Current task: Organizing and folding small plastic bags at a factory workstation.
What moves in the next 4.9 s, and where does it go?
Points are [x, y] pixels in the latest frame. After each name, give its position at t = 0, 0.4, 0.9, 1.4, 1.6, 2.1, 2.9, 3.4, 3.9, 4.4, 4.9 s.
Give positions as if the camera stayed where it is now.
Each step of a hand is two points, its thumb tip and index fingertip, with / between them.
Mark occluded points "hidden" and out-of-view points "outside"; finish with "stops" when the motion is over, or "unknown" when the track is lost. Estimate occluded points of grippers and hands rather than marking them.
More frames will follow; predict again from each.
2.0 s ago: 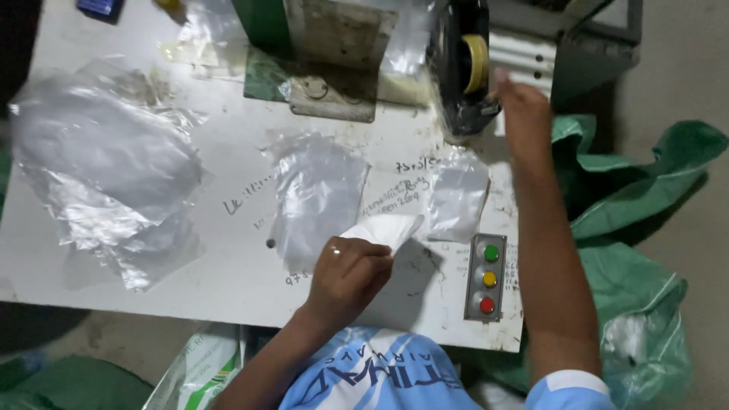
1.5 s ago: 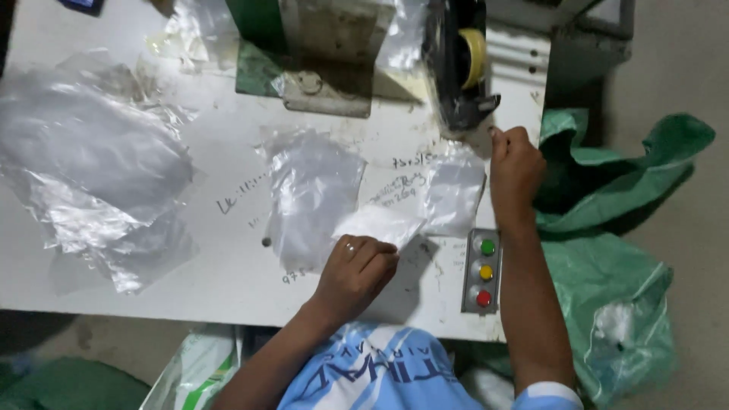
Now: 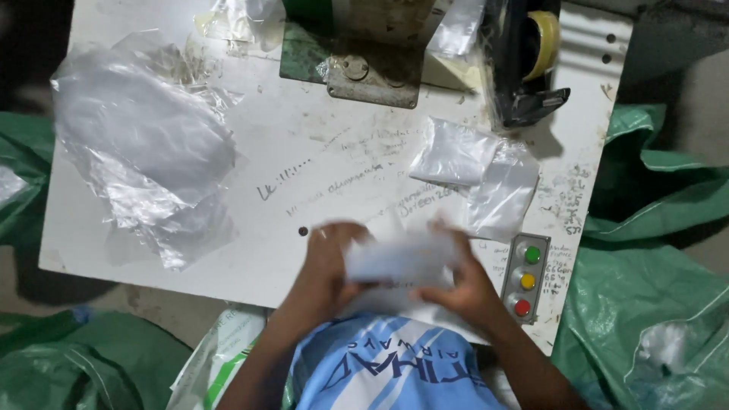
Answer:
stack of small clear plastic bags: [401, 260] [392, 312] [400, 266] [414, 259] [411, 255] [378, 246] [346, 244] [350, 215] [361, 226] [376, 292] [382, 294]
single clear plastic bag: hidden hidden hidden [141, 131] [193, 164] [342, 252] [347, 242] [351, 215] [361, 226] [375, 293] [381, 293]
left hand: [378, 284]/[366, 247] [387, 280]/[356, 318] [352, 247]/[360, 246] [174, 165]/[184, 189] [235, 194]/[234, 186] [320, 216]/[335, 231] [404, 264]/[395, 264] [364, 238]/[361, 203] [353, 223]/[352, 192] [370, 273]/[366, 257] [372, 281]/[365, 278]
right hand: [407, 307]/[433, 228] [397, 358]/[385, 292] [393, 272]/[396, 255] [406, 266]/[415, 246] [409, 259]/[426, 229] [377, 252]/[385, 240] [376, 246]/[370, 253] [364, 241]/[385, 220] [369, 234]/[384, 195] [387, 278]/[388, 262] [413, 248]/[409, 234]

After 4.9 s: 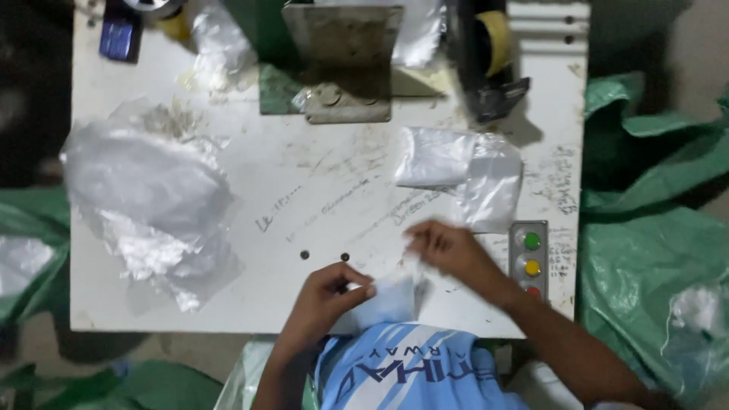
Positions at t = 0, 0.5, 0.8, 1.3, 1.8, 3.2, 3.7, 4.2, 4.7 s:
folded packet of plastic bags: [435, 157] [435, 157] [435, 157] [435, 157] [485, 202] hidden hidden hidden hidden
stack of small clear plastic bags: [385, 301] [365, 256] [377, 246] [428, 246] [480, 225] hidden hidden hidden hidden
clear plastic pouch of folded bags: [491, 188] [491, 188] [491, 188] [491, 188] [439, 182] [406, 277] [398, 303] [396, 303] [375, 236]
single clear plastic bag: [385, 301] [365, 256] [377, 246] [428, 246] [480, 225] hidden hidden hidden hidden
left hand: [374, 290]/[368, 288] [368, 273]/[364, 280] [388, 274]/[383, 275] [424, 250]/[417, 254] [413, 192]/[414, 199] [390, 260]/[392, 252] [394, 276]/[396, 269] [392, 287]/[388, 289] [367, 259]/[364, 266]
right hand: [410, 252]/[405, 239] [532, 84]/[547, 112] [534, 115]/[538, 137] [427, 235]/[444, 238] [506, 194]/[507, 206] [414, 284]/[420, 254] [411, 286]/[407, 269] [435, 261]/[419, 243] [547, 48]/[551, 90]

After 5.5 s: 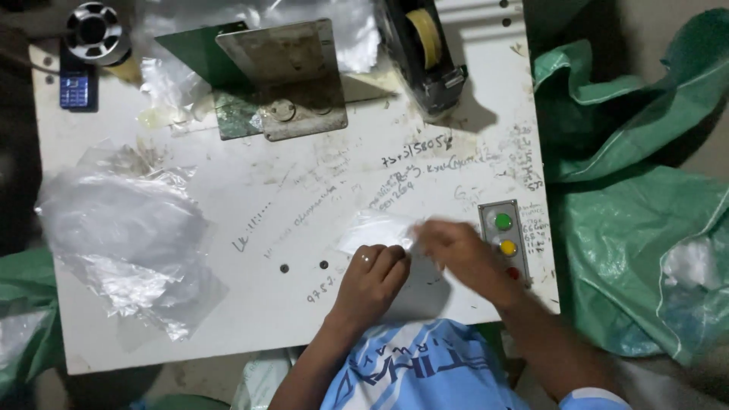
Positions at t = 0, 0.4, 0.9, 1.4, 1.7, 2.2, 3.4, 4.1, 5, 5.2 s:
clear plastic pouch of folded bags: [376, 233] [429, 264] hidden hidden hidden hidden hidden hidden hidden hidden
stack of small clear plastic bags: hidden hidden hidden [334, 28] [334, 28] [334, 28] [342, 39] [389, 123] [361, 331] [351, 347]
stack of small clear plastic bags: hidden hidden hidden [138, 72] [138, 72] [138, 72] [155, 65] [129, 94] [309, 238] [309, 238]
left hand: [410, 260]/[404, 264] [403, 241]/[398, 243] [379, 251]/[377, 252] [362, 248]/[358, 242] [362, 245]/[360, 241] [360, 245]/[358, 238] [121, 53]/[157, 88] [176, 132]/[153, 108] [365, 328]/[340, 364] [347, 317]/[344, 345]
right hand: [421, 237]/[417, 251] [429, 260]/[435, 261] [579, 172]/[563, 164] [373, 250]/[362, 237] [368, 245]/[363, 235] [366, 245]/[362, 236] [359, 28]/[356, 34] [413, 131]/[444, 106] [407, 278]/[401, 246] [388, 339]/[391, 329]

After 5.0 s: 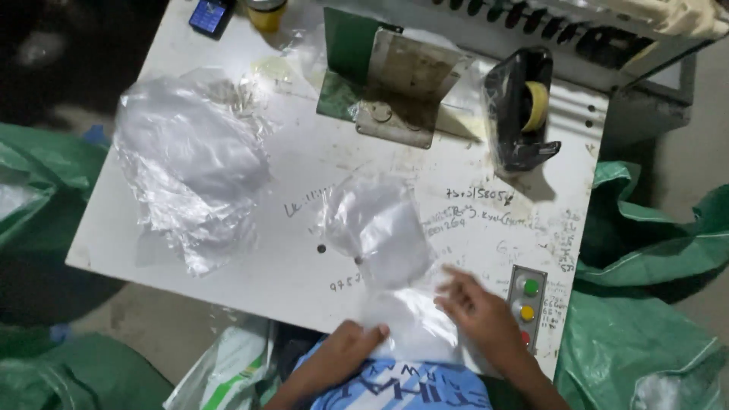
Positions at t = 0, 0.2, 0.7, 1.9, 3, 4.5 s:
stack of small clear plastic bags: [410, 325] [402, 335] [413, 281] [447, 275] [418, 298] [444, 301]
single clear plastic bag: hidden hidden hidden [231, 152] [406, 287] [440, 302]
left hand: [388, 329]/[352, 354] [384, 311]/[366, 337] [383, 286]/[374, 251] [270, 179]/[244, 172] [396, 267]/[392, 268] [441, 288]/[444, 280]
right hand: [440, 299]/[442, 268] [404, 348]/[403, 341] [411, 291]/[417, 278] [437, 281]/[431, 274] [410, 263]/[408, 240] [445, 323]/[461, 296]

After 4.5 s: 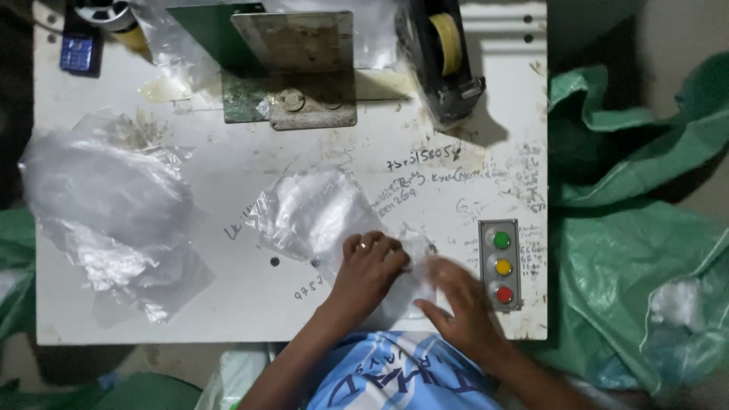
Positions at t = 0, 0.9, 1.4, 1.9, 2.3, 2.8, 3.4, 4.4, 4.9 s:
stack of small clear plastic bags: [404, 285] [416, 306] [400, 227] [414, 234] [423, 222] [487, 213] [462, 221] stops
stack of small clear plastic bags: [319, 216] [319, 216] [319, 216] [319, 216] [319, 216] [319, 216] [328, 222] [360, 287] [335, 283]
single clear plastic bag: [404, 285] [416, 306] [400, 227] [415, 233] [423, 222] [488, 213] hidden hidden hidden
left hand: [404, 269]/[404, 260] [400, 286]/[395, 284] [403, 248]/[408, 247] [420, 252]/[422, 256] [441, 250]/[439, 253] [350, 244]/[349, 240] [322, 216]/[307, 239] [333, 300]/[346, 285] [329, 293]/[334, 294]
right hand: [416, 303]/[424, 273] [418, 284]/[422, 258] [465, 52]/[468, 80] [499, 125]/[503, 153] [455, 237]/[458, 263] [497, 227]/[499, 229] [347, 243]/[372, 197] [361, 307]/[375, 256] [351, 285]/[349, 264]

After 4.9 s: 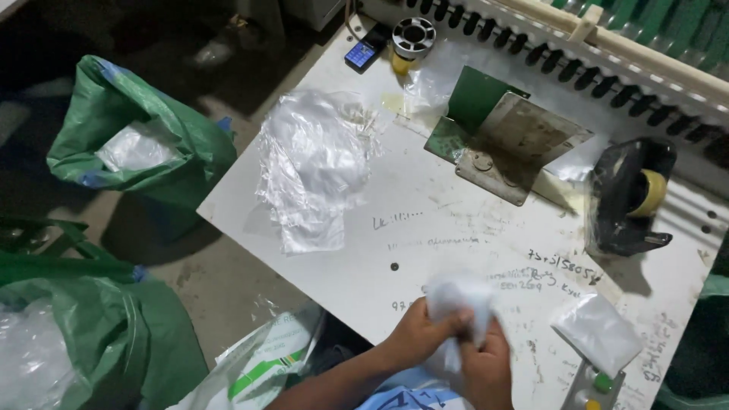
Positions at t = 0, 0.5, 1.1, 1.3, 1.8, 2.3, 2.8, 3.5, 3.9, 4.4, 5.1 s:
stack of small clear plastic bags: [458, 313] [474, 313] [460, 306] [465, 304] [442, 290] [479, 311] [479, 286] [449, 342] [438, 345] [473, 327] [481, 296]
single clear plastic bag: hidden [325, 151] [415, 261] [426, 291] [438, 275] [477, 311] [474, 287] [444, 346] [437, 346] [456, 329] [463, 294]
left hand: [469, 315]/[464, 320] [353, 186]/[343, 186] [420, 283]/[421, 279] [412, 260]/[413, 284] [463, 306]/[458, 310] [470, 317]/[472, 309] [464, 303]/[465, 273] [453, 334]/[444, 306] [442, 318]/[435, 312] [442, 310]/[442, 309] [455, 311]/[455, 312]
right hand: [463, 324]/[465, 306] [470, 310]/[463, 307] [453, 305]/[452, 295] [458, 307]/[459, 296] [463, 307]/[473, 280] [503, 295]/[496, 327] [477, 296]/[482, 287] [458, 343]/[467, 316] [460, 334]/[461, 327] [568, 291]/[557, 281] [645, 258]/[624, 262]

